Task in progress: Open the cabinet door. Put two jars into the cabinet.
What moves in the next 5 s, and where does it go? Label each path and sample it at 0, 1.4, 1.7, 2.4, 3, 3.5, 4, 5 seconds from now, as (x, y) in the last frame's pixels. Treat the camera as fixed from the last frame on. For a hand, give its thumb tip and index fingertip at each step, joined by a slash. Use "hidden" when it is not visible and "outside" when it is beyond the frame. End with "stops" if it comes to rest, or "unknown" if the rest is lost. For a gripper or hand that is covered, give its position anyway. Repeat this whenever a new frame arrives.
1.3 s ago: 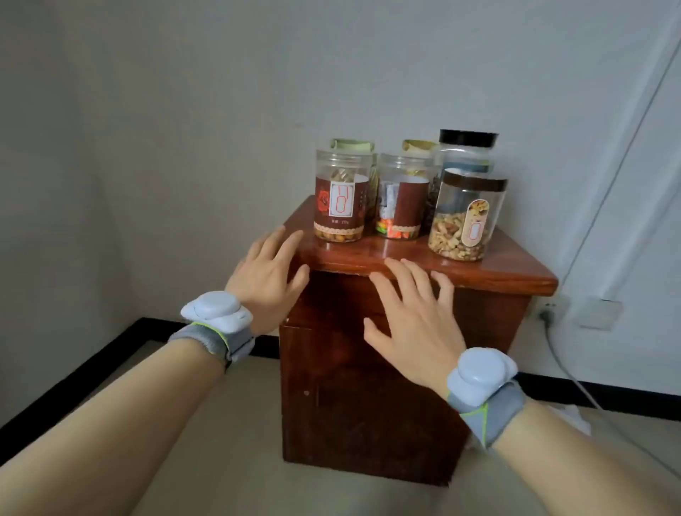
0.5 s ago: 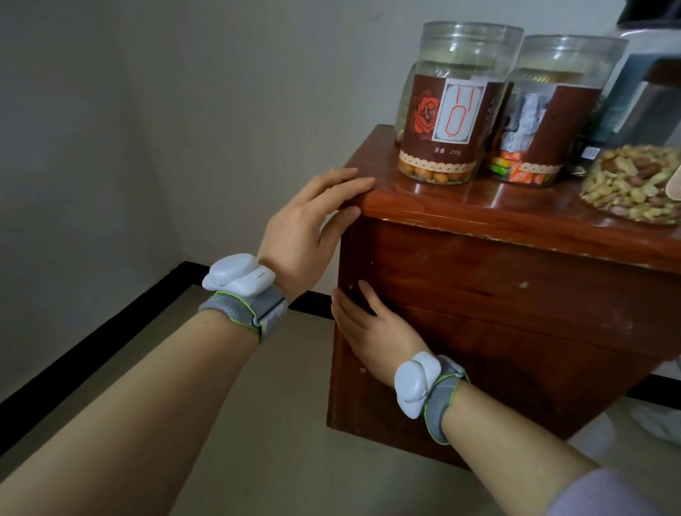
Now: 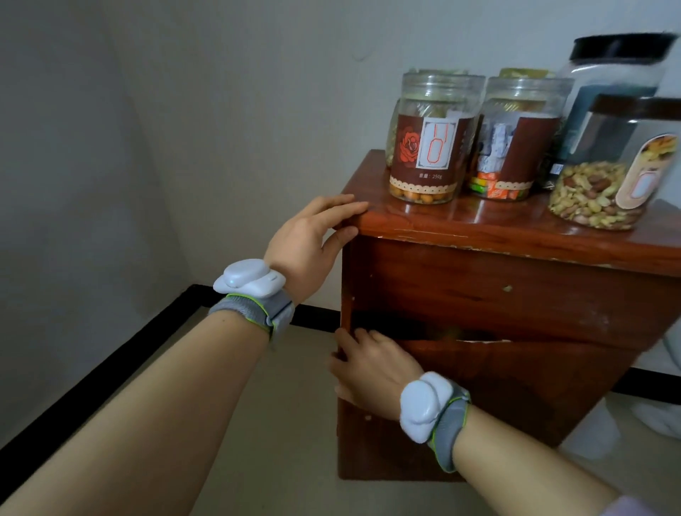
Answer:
red-brown wooden cabinet door: (468, 410) outside outside (624, 481) stops
clear jar with brown rose label: (432, 139) (432, 139) (432, 139) (432, 139) (468, 172) (444, 376) (410, 382) hidden
brown-lidded jar of mixed nuts: (617, 163) (617, 163) (617, 163) (617, 163) (621, 194) (549, 393) (464, 393) (419, 363)
left hand: (352, 226)/(363, 200) (445, 262)/(457, 210) (449, 267)/(461, 210) (459, 148)/(422, 47) (520, 171)/(477, 88) (480, 403)/(452, 309) (429, 401)/(413, 348) unknown
right hand: (347, 391)/(342, 369) outside outside (588, 150)/outside (602, 193)/outside (537, 409)/(568, 312) (446, 404)/(476, 363) (426, 384)/(422, 351)

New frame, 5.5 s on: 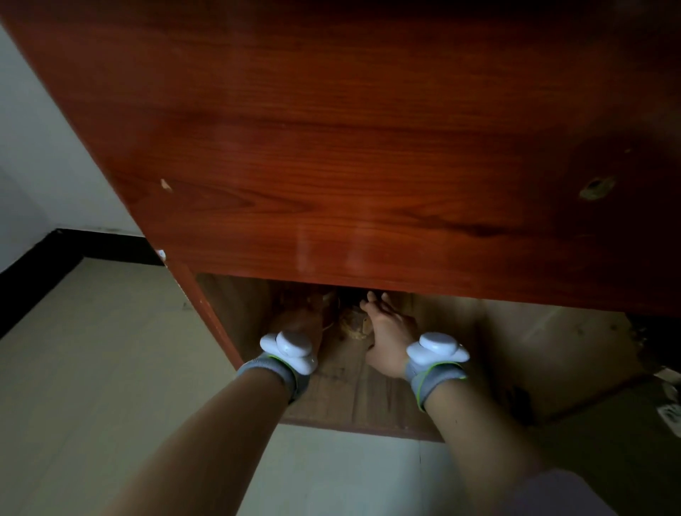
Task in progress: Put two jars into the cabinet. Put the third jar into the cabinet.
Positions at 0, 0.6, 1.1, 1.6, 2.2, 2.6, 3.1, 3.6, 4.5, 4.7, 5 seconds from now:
clear candy jar with brown label: outside outside outside outside outside hidden (382, 386) (338, 361) (308, 353) (302, 353) (302, 353)
right hand: (370, 340)/(360, 292) (378, 396)/(377, 351) unknown

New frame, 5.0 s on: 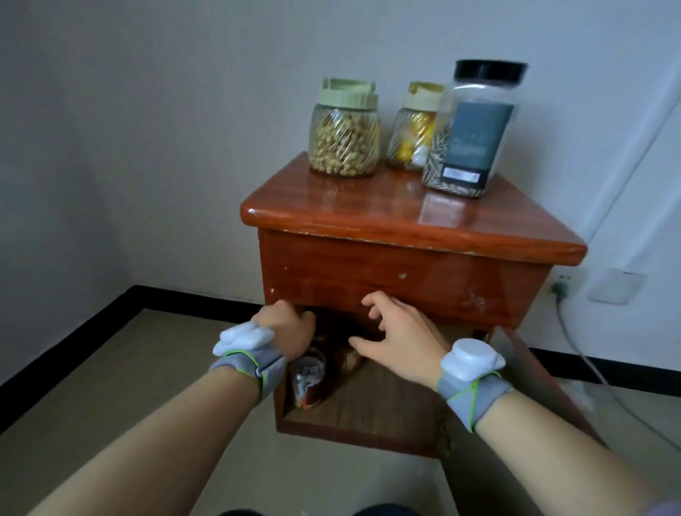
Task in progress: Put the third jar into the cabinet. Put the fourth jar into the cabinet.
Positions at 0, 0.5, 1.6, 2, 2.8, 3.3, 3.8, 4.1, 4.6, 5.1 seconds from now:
black-lidded sunflower seed jar with blue label: (471, 130) (471, 130) (466, 165) (443, 226) (395, 386) (381, 372) (392, 364) (385, 359) stops
left hand: (309, 308)/(290, 321) (397, 191)/(390, 196) (435, 107)/(437, 164) (405, 141)/(435, 178) (377, 339)/(368, 363) (368, 349)/(365, 361) (377, 339)/(374, 343) (372, 331)/(368, 335) (374, 338)/(378, 326) (367, 314)/(378, 307)
right hand: (347, 336)/(358, 300) (460, 215)/(477, 194) (469, 199)/(480, 180) (450, 299)/(472, 209) (400, 429)/(410, 371) (395, 390)/(397, 373) (410, 360)/(412, 332) (404, 349)/(402, 345) (395, 354)/(408, 328) (392, 342)/(399, 304)

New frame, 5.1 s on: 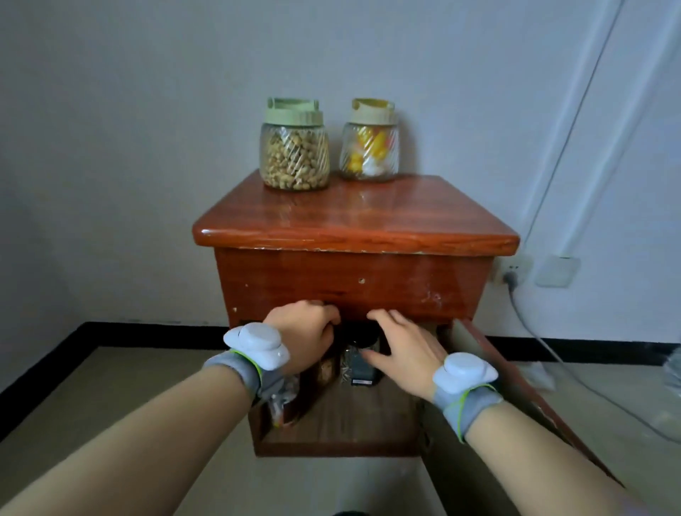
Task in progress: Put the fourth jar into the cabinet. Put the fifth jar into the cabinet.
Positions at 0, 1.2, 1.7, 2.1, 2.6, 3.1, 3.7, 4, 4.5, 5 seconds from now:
green-lidded ribbed jar of peanuts: (295, 147) (294, 150) (310, 166) (335, 190) (381, 324) (365, 383) (341, 389) (341, 390) (337, 393) (326, 387)
left hand: (333, 320)/(344, 312) (263, 141)/(278, 157) (266, 128)/(281, 165) (291, 126)/(317, 170) (342, 249)/(355, 294) (341, 337)/(344, 363) (330, 373)/(329, 379) (327, 378)/(333, 373) (321, 380)/(324, 371) (310, 383)/(318, 361)
right hand: (360, 344)/(364, 307) (298, 176)/(315, 161) (296, 178)/(347, 169) (314, 229)/(368, 176) (376, 383)/(407, 280) (360, 427)/(385, 358) (333, 422)/(360, 379) (327, 422)/(357, 389) (344, 408)/(346, 370) (331, 400)/(331, 368)

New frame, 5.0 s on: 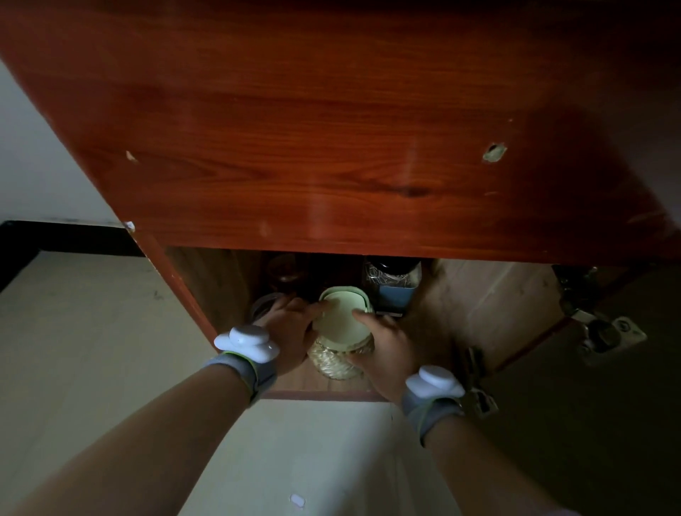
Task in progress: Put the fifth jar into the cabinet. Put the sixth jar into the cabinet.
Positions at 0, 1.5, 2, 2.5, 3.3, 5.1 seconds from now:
cream-lidded ribbed jar of yellow and white items: outside outside outside outside hidden (420, 339)

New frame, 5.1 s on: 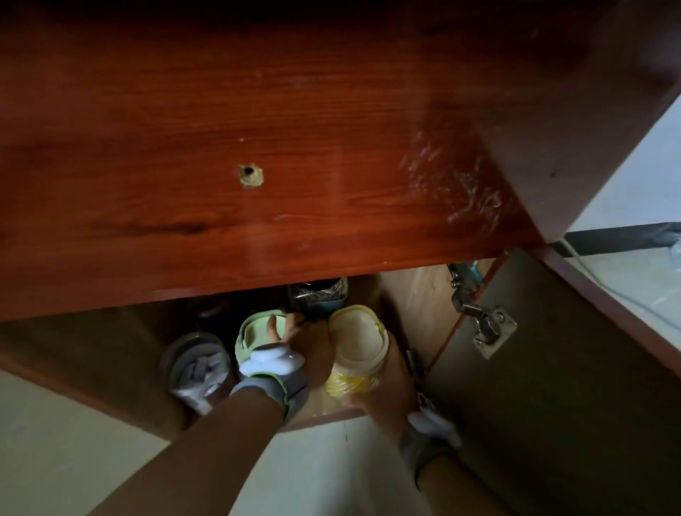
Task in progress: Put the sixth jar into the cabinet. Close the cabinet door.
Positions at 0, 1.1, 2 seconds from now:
red-brown wooden cabinet door: (559, 394) outside outside
cream-lidded ribbed jar of yellow and white items: (355, 352) (352, 428) (352, 428)
right hand: (327, 383)/(362, 341) outside/(637, 409) outside/(564, 375)

